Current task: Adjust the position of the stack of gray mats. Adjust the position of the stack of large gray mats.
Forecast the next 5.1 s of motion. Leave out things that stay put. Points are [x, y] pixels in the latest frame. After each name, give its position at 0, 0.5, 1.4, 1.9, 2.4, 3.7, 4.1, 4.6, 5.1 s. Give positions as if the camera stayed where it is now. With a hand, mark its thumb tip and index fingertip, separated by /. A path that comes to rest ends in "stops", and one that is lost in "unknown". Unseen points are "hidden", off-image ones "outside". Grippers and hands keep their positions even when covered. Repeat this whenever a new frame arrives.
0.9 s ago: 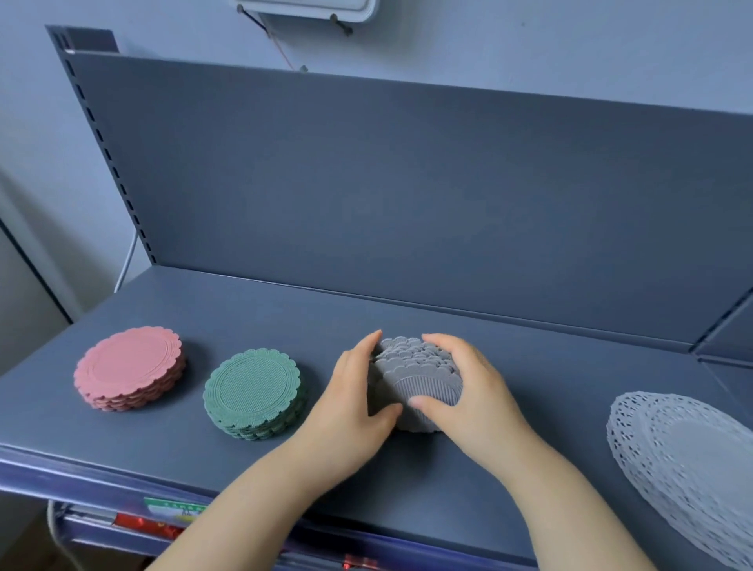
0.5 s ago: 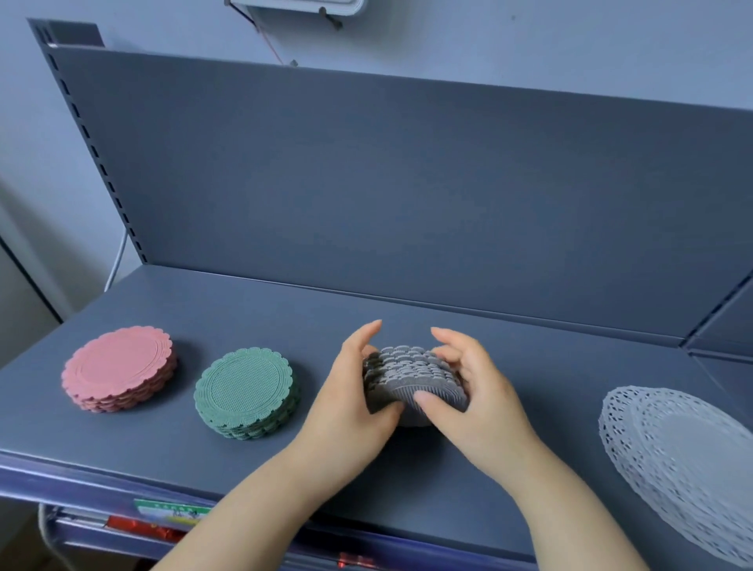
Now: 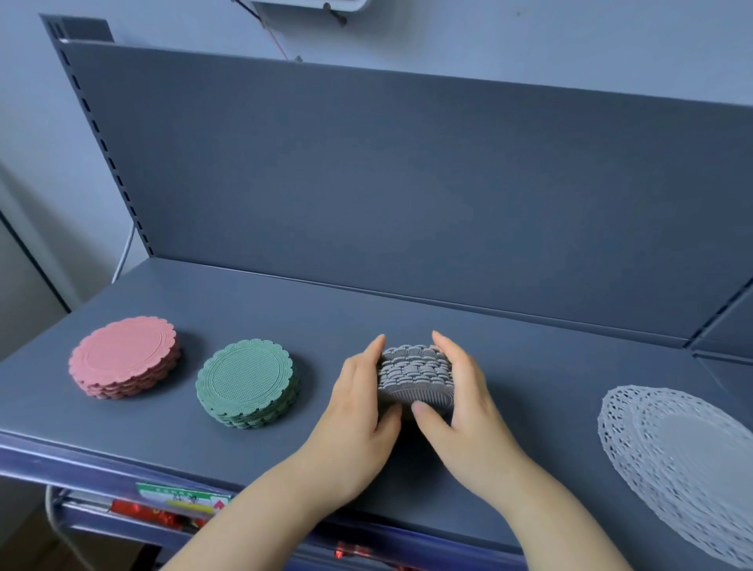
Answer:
stack of small gray scalloped mats: [415, 381] [404, 388] [391, 404] [375, 401] stops
stack of large gray lace-edged mats: [689, 466] [689, 466] [689, 466] [689, 466] [689, 466] [713, 461] [713, 464] outside outside
left hand: [396, 404]/[385, 333] [384, 386]/[362, 324] [359, 433]/[376, 421] [415, 404]/[425, 398] [552, 441]/[549, 427] [690, 473]/[649, 435] [690, 473]/[650, 433] outside/[670, 382] outside/[752, 388]
right hand: [416, 401]/[429, 334] [422, 380]/[420, 344] [401, 392]/[407, 370] [444, 408]/[431, 385] [634, 432]/[626, 409] [742, 458]/[724, 420] [740, 453]/[727, 423] outside outside

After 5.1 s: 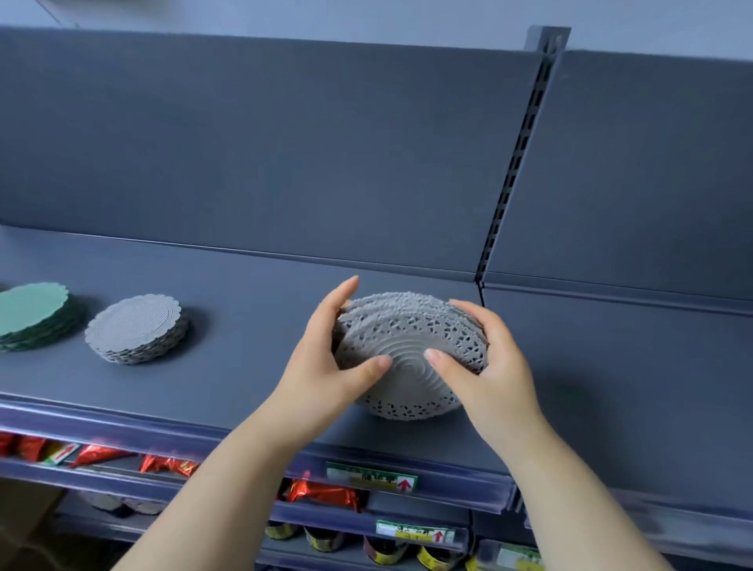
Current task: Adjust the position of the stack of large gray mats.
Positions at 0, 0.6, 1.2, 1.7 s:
stack of large gray lace-edged mats: [409, 356] [410, 349] [399, 336] [385, 375]
left hand: [396, 357]/[359, 277] [378, 359]/[366, 303] [365, 329]/[346, 268] [359, 354]/[335, 302]
right hand: [425, 353]/[448, 306] [430, 363]/[446, 323] [424, 335]/[437, 312] [402, 364]/[430, 350]

